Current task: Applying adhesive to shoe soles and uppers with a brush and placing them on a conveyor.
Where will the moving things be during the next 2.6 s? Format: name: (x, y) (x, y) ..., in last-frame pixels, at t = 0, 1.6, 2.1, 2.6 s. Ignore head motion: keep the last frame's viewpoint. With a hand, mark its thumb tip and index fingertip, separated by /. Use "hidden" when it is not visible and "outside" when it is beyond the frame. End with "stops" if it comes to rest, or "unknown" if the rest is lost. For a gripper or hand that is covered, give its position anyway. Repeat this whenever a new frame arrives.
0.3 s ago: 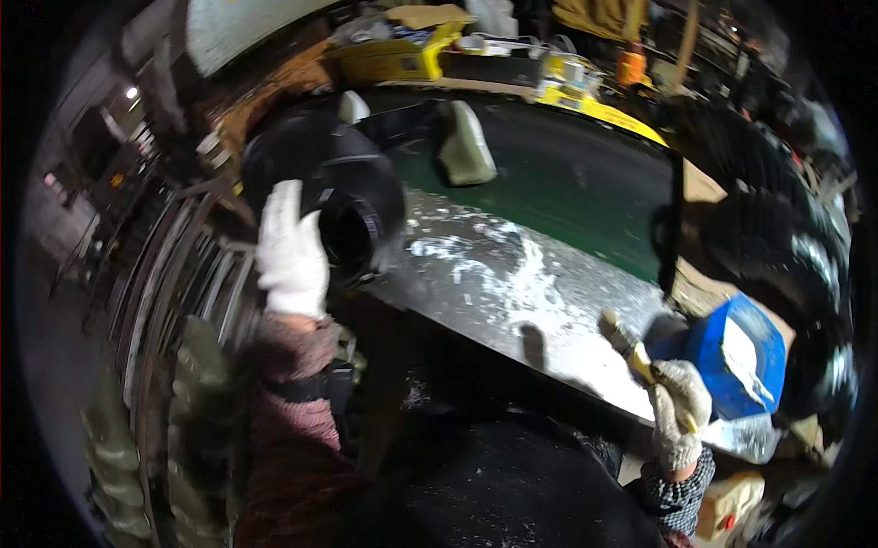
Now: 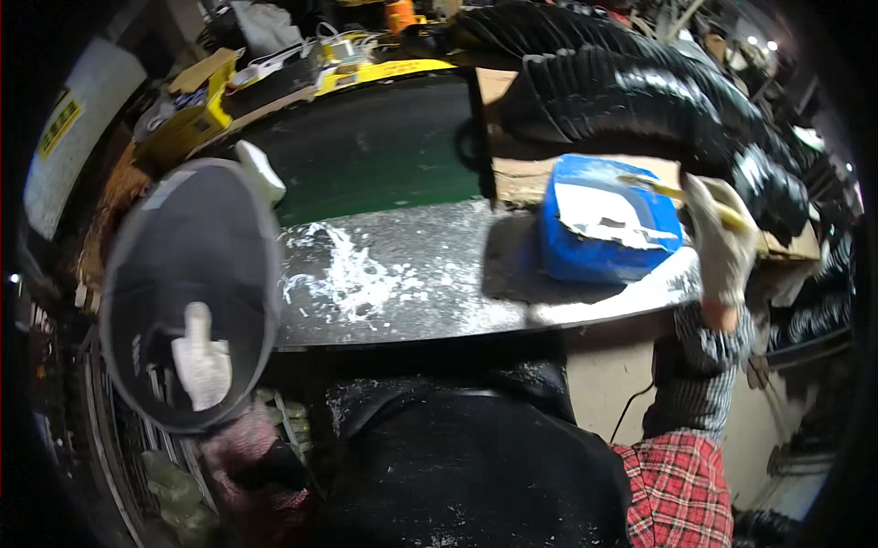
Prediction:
wooden-handled glue brush: (686, 197) (502, 267) (452, 279) (473, 294)
black shoe upper: (192, 288) (316, 270) (297, 308) (292, 161)
left hand: (212, 300)/(213, 282) (287, 313)/(286, 273) (295, 323)/(288, 288) (305, 198)/(306, 189)
right hand: (684, 192)/(683, 186) (511, 273)/(501, 263) (485, 280)/(473, 290) (495, 312)/(499, 293)

